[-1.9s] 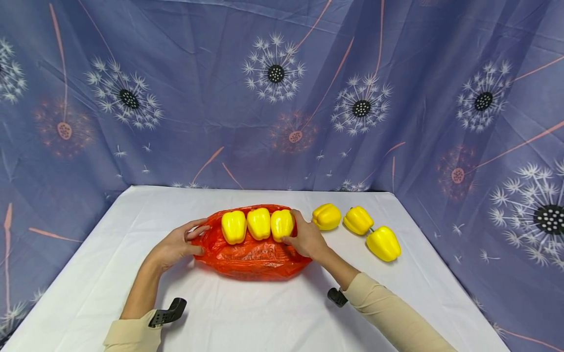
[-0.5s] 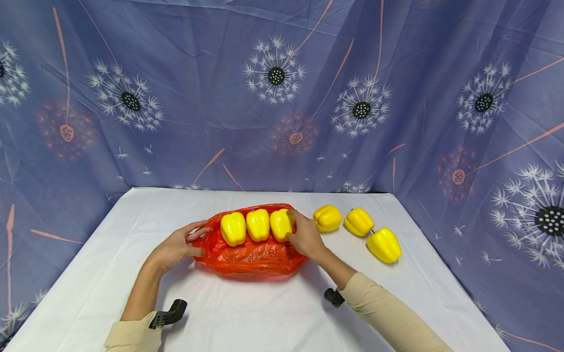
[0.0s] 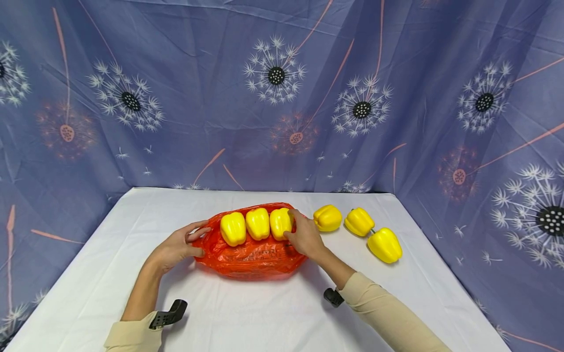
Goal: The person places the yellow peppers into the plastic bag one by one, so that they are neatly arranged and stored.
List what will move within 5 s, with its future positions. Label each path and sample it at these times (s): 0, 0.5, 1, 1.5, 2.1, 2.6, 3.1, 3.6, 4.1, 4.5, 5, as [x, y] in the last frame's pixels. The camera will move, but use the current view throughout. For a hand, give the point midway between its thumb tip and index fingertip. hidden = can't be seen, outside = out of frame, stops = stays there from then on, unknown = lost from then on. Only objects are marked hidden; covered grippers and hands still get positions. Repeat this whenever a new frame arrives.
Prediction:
yellow bell pepper: [384, 245] [384, 245] [384, 245] [384, 245] [384, 245] [384, 245] [382, 244] [383, 245] [384, 235] [358, 228] [320, 225]
right hand: [287, 224] [286, 221] [298, 215] [326, 218] [371, 220] [386, 234] [388, 240] [389, 242] [389, 232] [363, 223] [323, 218]

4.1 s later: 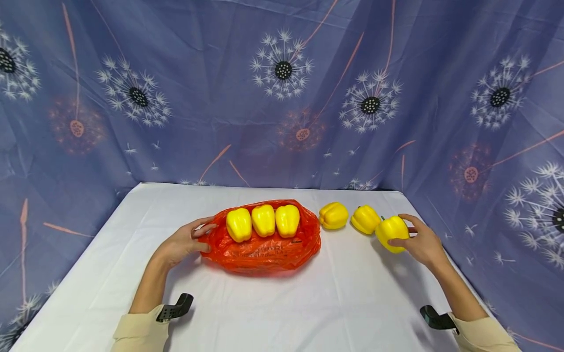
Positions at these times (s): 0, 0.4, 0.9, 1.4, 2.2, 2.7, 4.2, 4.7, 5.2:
yellow bell pepper: [392, 234] [365, 225] [326, 222] [286, 223] [254, 243] [252, 248] [248, 250] [247, 250] [243, 250]
right hand: [397, 230] [370, 221] [329, 215] [286, 218] [252, 242] [250, 247] [249, 248] [248, 249] [244, 247]

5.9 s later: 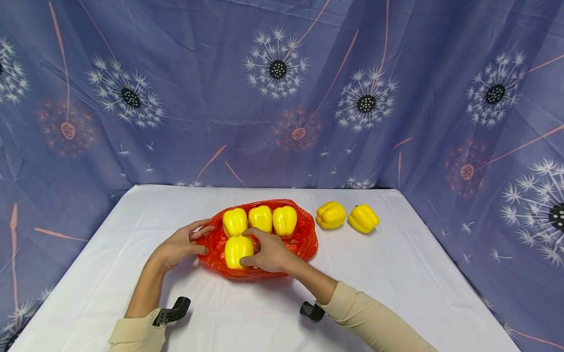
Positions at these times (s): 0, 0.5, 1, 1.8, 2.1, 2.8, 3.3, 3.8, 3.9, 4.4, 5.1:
yellow bell pepper: [330, 215] [330, 215] [330, 215] [330, 215] [330, 215] [330, 214] [331, 215] [331, 215] [331, 215] [332, 208] [304, 209]
right hand: [240, 251] [248, 239] [280, 220] [331, 210] [335, 210] [335, 213] [335, 214] [335, 214] [335, 214] [336, 208] [306, 210]

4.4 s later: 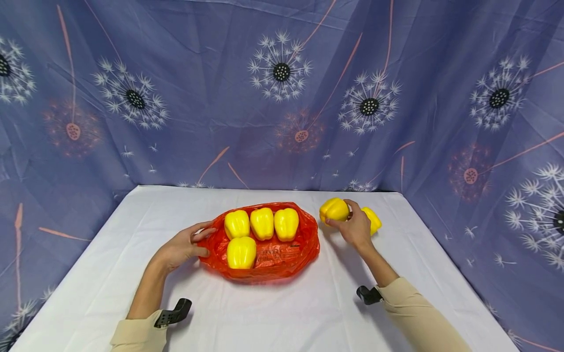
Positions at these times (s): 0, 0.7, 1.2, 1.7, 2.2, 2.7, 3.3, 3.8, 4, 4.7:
yellow bell pepper: [334, 211] [306, 211] [283, 230] [272, 246] [271, 251] [270, 251] stops
right hand: [338, 211] [309, 212] [284, 232] [274, 247] [273, 252] stops

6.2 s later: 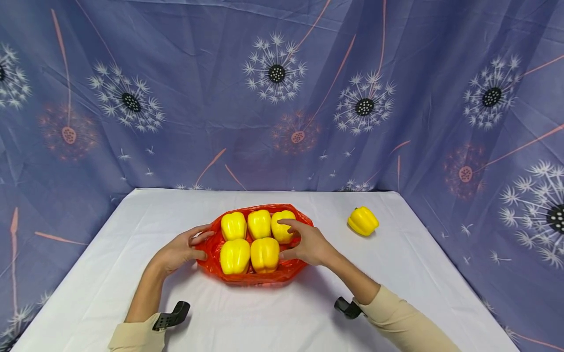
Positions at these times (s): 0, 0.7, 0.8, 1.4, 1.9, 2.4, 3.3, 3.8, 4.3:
right hand: [278, 241] [317, 225] [323, 223] [355, 215] [368, 215] [367, 215] [365, 219] stops

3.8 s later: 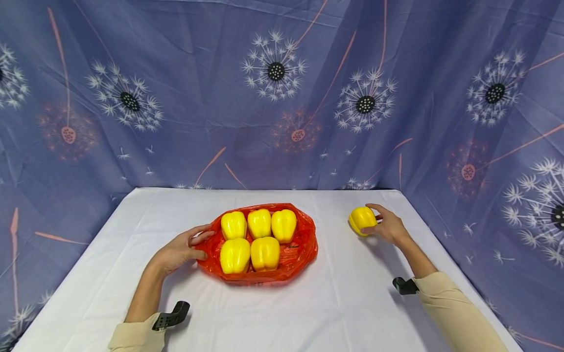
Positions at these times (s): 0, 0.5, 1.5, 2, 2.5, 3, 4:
yellow bell pepper: [362, 221] [362, 222] [358, 223] [348, 218] [330, 216] [307, 220] [291, 238]
right hand: [366, 219] [366, 219] [361, 219] [351, 215] [333, 213] [309, 218] [290, 237]

